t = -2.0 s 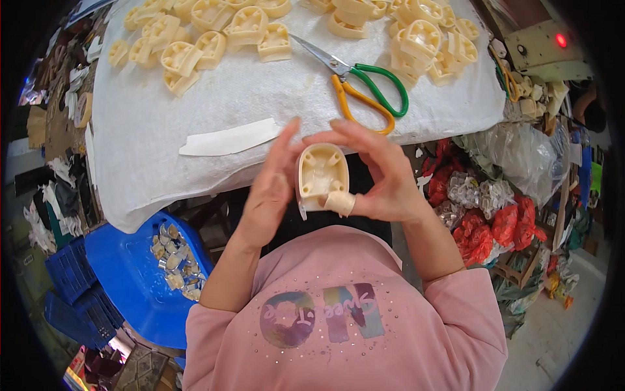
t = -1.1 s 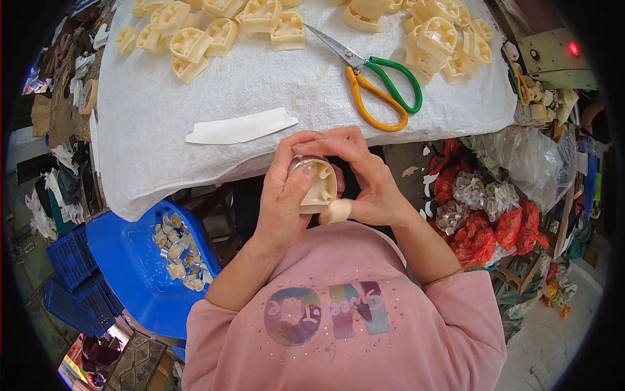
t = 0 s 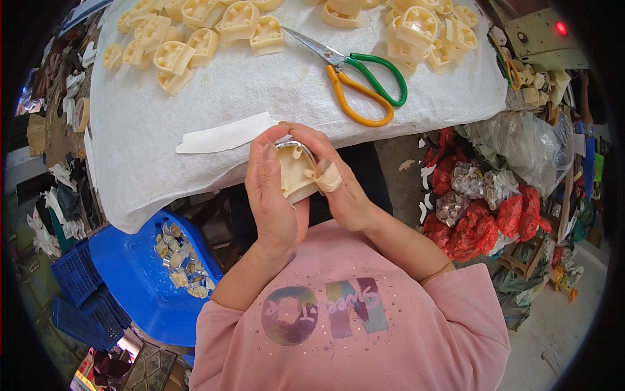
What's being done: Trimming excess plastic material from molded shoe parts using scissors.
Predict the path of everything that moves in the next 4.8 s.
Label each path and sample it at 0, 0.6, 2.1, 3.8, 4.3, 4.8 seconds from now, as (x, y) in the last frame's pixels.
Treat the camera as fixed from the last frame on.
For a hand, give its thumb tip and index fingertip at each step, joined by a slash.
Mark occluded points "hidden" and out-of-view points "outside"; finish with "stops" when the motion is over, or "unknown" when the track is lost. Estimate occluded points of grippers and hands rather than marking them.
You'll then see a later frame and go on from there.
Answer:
cream plastic heel with silver trim: (297, 171) (296, 171) (310, 180) (305, 149) (305, 157) (319, 154)
left hand: (261, 150)/(284, 126) (263, 155)/(280, 127) (314, 192)/(305, 147) (315, 169)/(287, 116) (312, 175)/(303, 126) (306, 181)/(314, 157)
right hand: (314, 169)/(292, 133) (318, 158)/(292, 136) (313, 154)/(322, 152) (333, 130)/(311, 116) (328, 144)/(315, 124) (329, 120)/(314, 136)

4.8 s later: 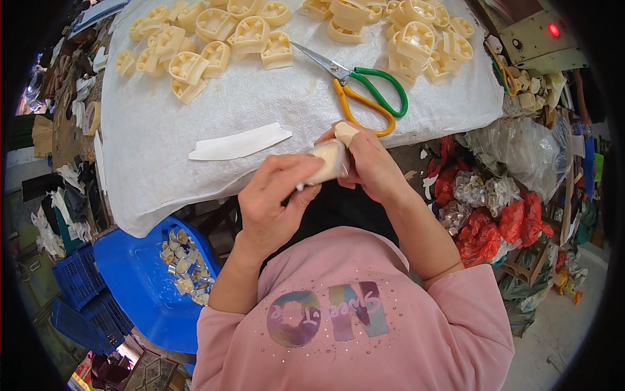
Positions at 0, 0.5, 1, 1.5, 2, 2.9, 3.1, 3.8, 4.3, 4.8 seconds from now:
cream plastic heel with silver trim: (326, 162) (320, 158) (322, 198) (288, 165) (274, 165) (276, 171) (278, 171) (272, 168) (279, 178) (282, 179)
green and yellow handled scissors: (353, 83) (353, 83) (353, 83) (350, 79) (384, 141) (354, 205) (353, 203) (366, 207) (384, 194) (383, 193)
left hand: (314, 188)/(322, 164) (310, 196)/(303, 154) (323, 207)/(319, 178) (284, 173)/(268, 167) (275, 179)/(264, 137) (289, 182)/(270, 145) (293, 182)/(273, 146) (282, 185)/(264, 142) (278, 204)/(284, 152) (282, 203)/(291, 155)
right hand: (336, 130)/(322, 146) (331, 155)/(315, 128) (331, 180)/(312, 177) (385, 112)/(368, 83) (372, 173)/(382, 112) (350, 232)/(339, 192) (349, 231)/(338, 193) (362, 242)/(350, 199) (400, 208)/(382, 174) (396, 200)/(381, 175)

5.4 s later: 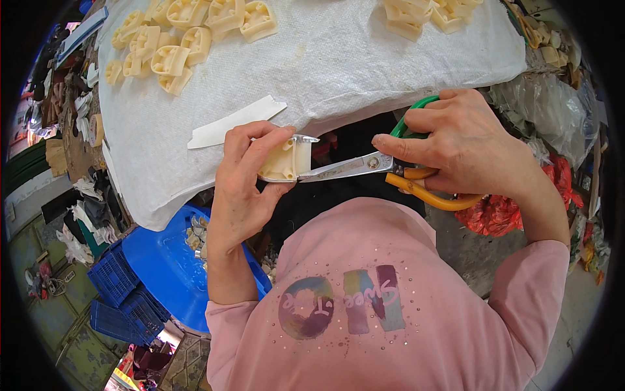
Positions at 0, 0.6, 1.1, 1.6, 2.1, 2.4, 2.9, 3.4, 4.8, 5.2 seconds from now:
cream plastic heel with silver trim: (286, 159) (280, 154) (328, 84) (320, 89) (316, 88) (316, 91) (320, 86) (319, 84) hidden hidden
green and yellow handled scissors: (393, 166) (398, 151) (447, 64) (435, 50) (428, 41) (414, 26) (443, 25) (424, 43) (310, 38) (310, 38)
left hand: (291, 185)/(290, 132) (282, 181)/(278, 127) (323, 113)/(315, 61) (316, 114)/(320, 64) (312, 113)/(317, 66) (313, 112)/(319, 63) (311, 111)/(315, 62) (317, 105)/(319, 60) (185, 217)/(170, 212) (216, 179)/(206, 168)
right hand: (415, 173)/(395, 145) (419, 161)/(398, 132) (445, 99)/(416, 49) (402, 75)/(394, 36) (396, 66)/(388, 28) (375, 38)/(376, 9) (416, 38)/(409, 4) (390, 59)/(385, 24) (253, 131)/(250, 122) (255, 130)/(254, 125)

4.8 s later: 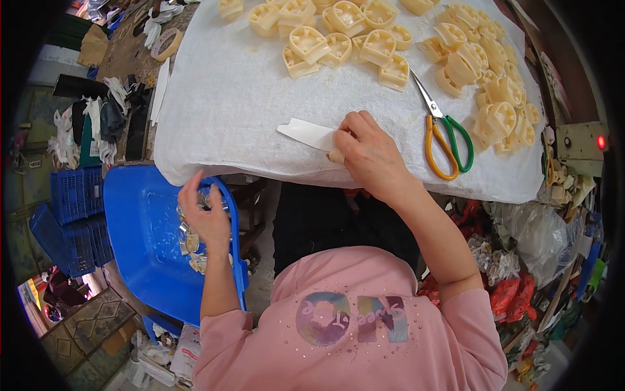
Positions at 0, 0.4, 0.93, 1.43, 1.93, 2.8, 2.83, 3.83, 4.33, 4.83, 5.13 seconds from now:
cream plastic heel: (377, 47) (377, 47) (377, 47) (377, 47) (376, 46) (430, 68) (429, 79) (399, 194) (388, 185) (385, 179) (386, 184)
white-backed silver strip: (316, 136) (316, 136) (316, 136) (333, 125) (311, 122) (323, 133) (322, 135) (344, 168) (346, 169) (357, 175) (361, 182)
left hand: (213, 187)/(200, 173) (285, 173)/(285, 158) (327, 171)/(336, 150) (354, 135)/(367, 124) (294, 119)/(315, 101) (301, 131)/(326, 114) (303, 132)/(327, 116) (351, 167)/(381, 148) (347, 172)/(370, 151) (352, 178)/(360, 166) (360, 183)/(364, 175)
right hand: (340, 153)/(343, 145) (344, 154)/(347, 149) (371, 130)/(370, 122) (382, 147)/(384, 139) (387, 68)/(384, 40) (432, 78)/(437, 56) (431, 92)/(437, 66) (399, 190)/(415, 187) (390, 188)/(401, 178) (396, 200)/(383, 184) (398, 204)/(390, 193)

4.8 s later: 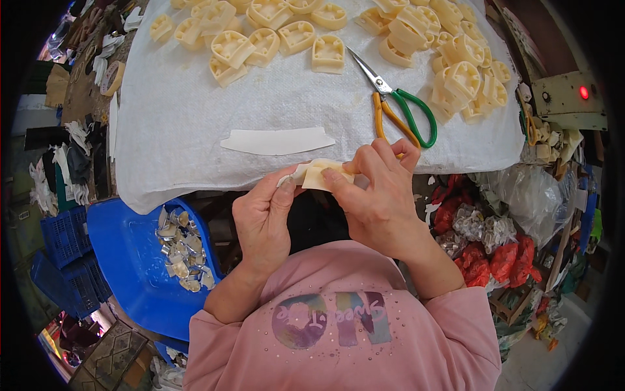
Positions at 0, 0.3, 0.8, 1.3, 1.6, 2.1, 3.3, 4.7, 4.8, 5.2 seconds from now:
cream plastic heel: (326, 175) (333, 179) (337, 174) (334, 194) (333, 194) (333, 193) (335, 200) (336, 190) (334, 189) (329, 192)
white-backed silver strip: (296, 176) (306, 182) (319, 179) (318, 200) (319, 203) (322, 180) (324, 186) (322, 183) (320, 181) (354, 171)
left hand: (289, 181)/(300, 166) (303, 184)/(310, 173) (297, 186)/(310, 156) (321, 189)/(346, 179) (327, 188)/(347, 178) (314, 194)/(310, 182) (318, 195)/(316, 192) (336, 201)/(328, 195) (335, 200)/(327, 196) (327, 203)/(317, 206)
right hand: (347, 194)/(326, 181) (354, 197)/(340, 187) (351, 191)/(333, 176) (349, 212)/(333, 200) (350, 210)/(335, 198) (348, 205)/(335, 186) (349, 207)/(337, 191) (350, 205)/(334, 193) (348, 206)/(333, 191) (373, 197)/(376, 175)

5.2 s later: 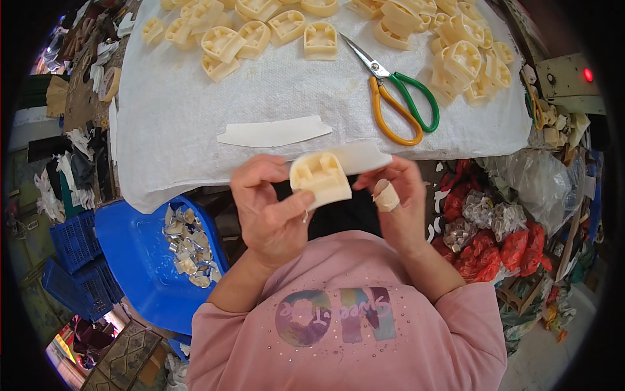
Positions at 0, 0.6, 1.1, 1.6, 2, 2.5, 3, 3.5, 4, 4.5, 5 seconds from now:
cream plastic heel: (320, 180) (344, 186) (342, 184) (334, 178) (345, 192) (333, 176) (344, 176) (357, 187) (354, 177) (339, 182) (336, 188)
white-backed silver strip: (350, 157) (347, 168) (341, 168) (333, 165) (348, 173) (342, 159) (319, 167) (356, 208) (351, 155) (336, 155) (329, 161)
left hand: (322, 191)/(309, 196) (337, 210)/(335, 213) (338, 205)/(334, 202) (330, 201)/(332, 200) (333, 198)/(326, 203) (326, 180)/(315, 172) (339, 172)/(326, 165) (349, 174)/(342, 166) (354, 199)/(342, 183) (324, 167)/(341, 133) (325, 162)/(339, 137)
right hand: (372, 184)/(374, 161) (380, 187)/(358, 172) (378, 169)/(360, 173) (360, 182)/(345, 171) (362, 196)/(342, 152) (359, 153)/(355, 114) (358, 166)/(354, 152) (381, 139)/(373, 153) (362, 177)/(347, 137) (339, 207)/(350, 137) (338, 207)/(350, 140)

